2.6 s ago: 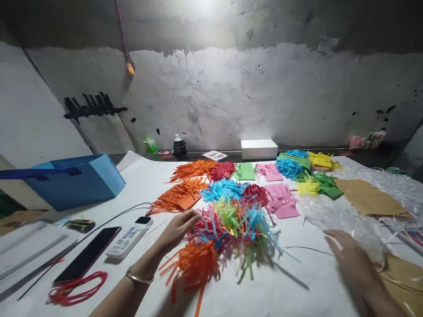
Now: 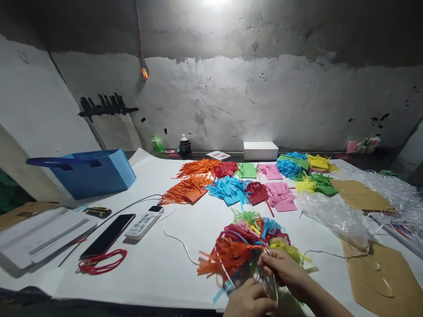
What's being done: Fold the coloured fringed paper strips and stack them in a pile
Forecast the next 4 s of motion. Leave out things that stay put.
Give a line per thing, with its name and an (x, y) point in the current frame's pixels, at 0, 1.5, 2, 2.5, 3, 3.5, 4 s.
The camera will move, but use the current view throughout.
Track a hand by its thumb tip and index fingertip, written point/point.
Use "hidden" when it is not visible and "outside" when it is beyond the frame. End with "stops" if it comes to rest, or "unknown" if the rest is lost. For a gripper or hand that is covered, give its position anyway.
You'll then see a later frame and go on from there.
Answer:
multicoloured paper tassel garland with white string: (248, 248) (196, 220) (190, 236) (233, 280) (227, 285) (240, 298) (247, 294)
left hand: (279, 308)/(276, 301) (199, 180)/(197, 185) (200, 197)/(200, 201) (257, 235)/(252, 244) (241, 276)/(237, 274) outside/(250, 268) outside/(240, 261)

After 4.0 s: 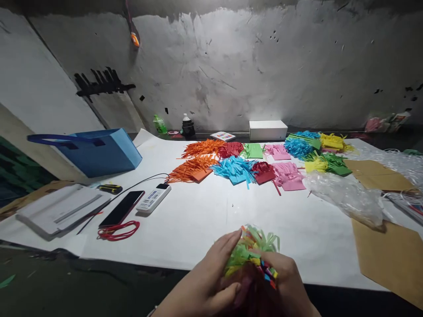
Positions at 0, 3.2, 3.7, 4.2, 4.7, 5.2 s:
multicoloured paper tassel garland with white string: (252, 264) (232, 265) (243, 274) (255, 282) (265, 258) (260, 259)
left hand: (240, 294)/(246, 235) (239, 276)/(238, 265) unknown
right hand: (247, 272)/(247, 283) (258, 273)/(262, 277) (260, 256)/(259, 267) (263, 252)/(264, 261) (269, 244)/(263, 245) (260, 247)/(261, 258)

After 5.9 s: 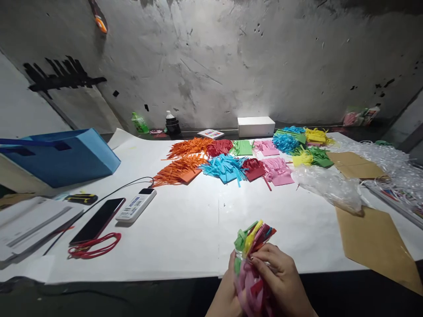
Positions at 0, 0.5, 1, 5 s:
multicoloured paper tassel garland with white string: (252, 264) (252, 263) (253, 265) (195, 218)
left hand: (259, 273)/(253, 244) (262, 279)/(257, 247) (262, 294)/(251, 245) unknown
right hand: (255, 259)/(248, 263) (259, 262)/(249, 259) (248, 272)/(252, 280) unknown

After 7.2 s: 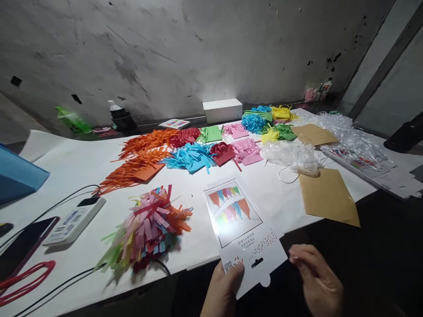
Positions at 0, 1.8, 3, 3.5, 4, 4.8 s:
flat printed packaging box with hang tab: (241, 231) (288, 249) (238, 253) (238, 253) (241, 257) (233, 267)
left hand: (244, 261)/(247, 246) (222, 294)/(228, 219) (220, 245)/(233, 235) (223, 243)/(229, 236) (226, 254)/(235, 242) (210, 262)/(206, 230)
right hand: (299, 258)/(294, 256) (311, 247)/(309, 236) (250, 232)/(243, 229) (301, 239)/(295, 236) unknown

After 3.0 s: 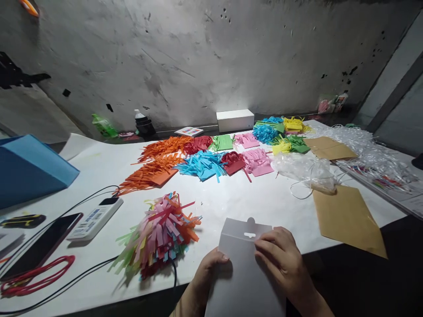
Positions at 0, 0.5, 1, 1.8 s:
flat printed packaging box with hang tab: (248, 271) (247, 271) (253, 276) (244, 287)
left hand: (230, 259)/(243, 249) (232, 257)/(239, 250) (237, 271)/(247, 259) (220, 277)/(218, 242)
right hand: (262, 249)/(254, 245) (318, 264)/(311, 260) unknown

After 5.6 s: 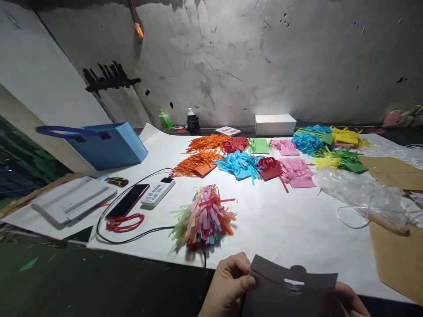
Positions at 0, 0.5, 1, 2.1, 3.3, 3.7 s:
flat printed packaging box with hang tab: (291, 295) (288, 291) (282, 292) (276, 279) (289, 297) (282, 294)
left hand: (255, 280)/(249, 282) (247, 269)/(253, 282) (248, 254)/(249, 279) (250, 248)/(258, 242) (267, 270)/(278, 265) (268, 281)/(273, 271)

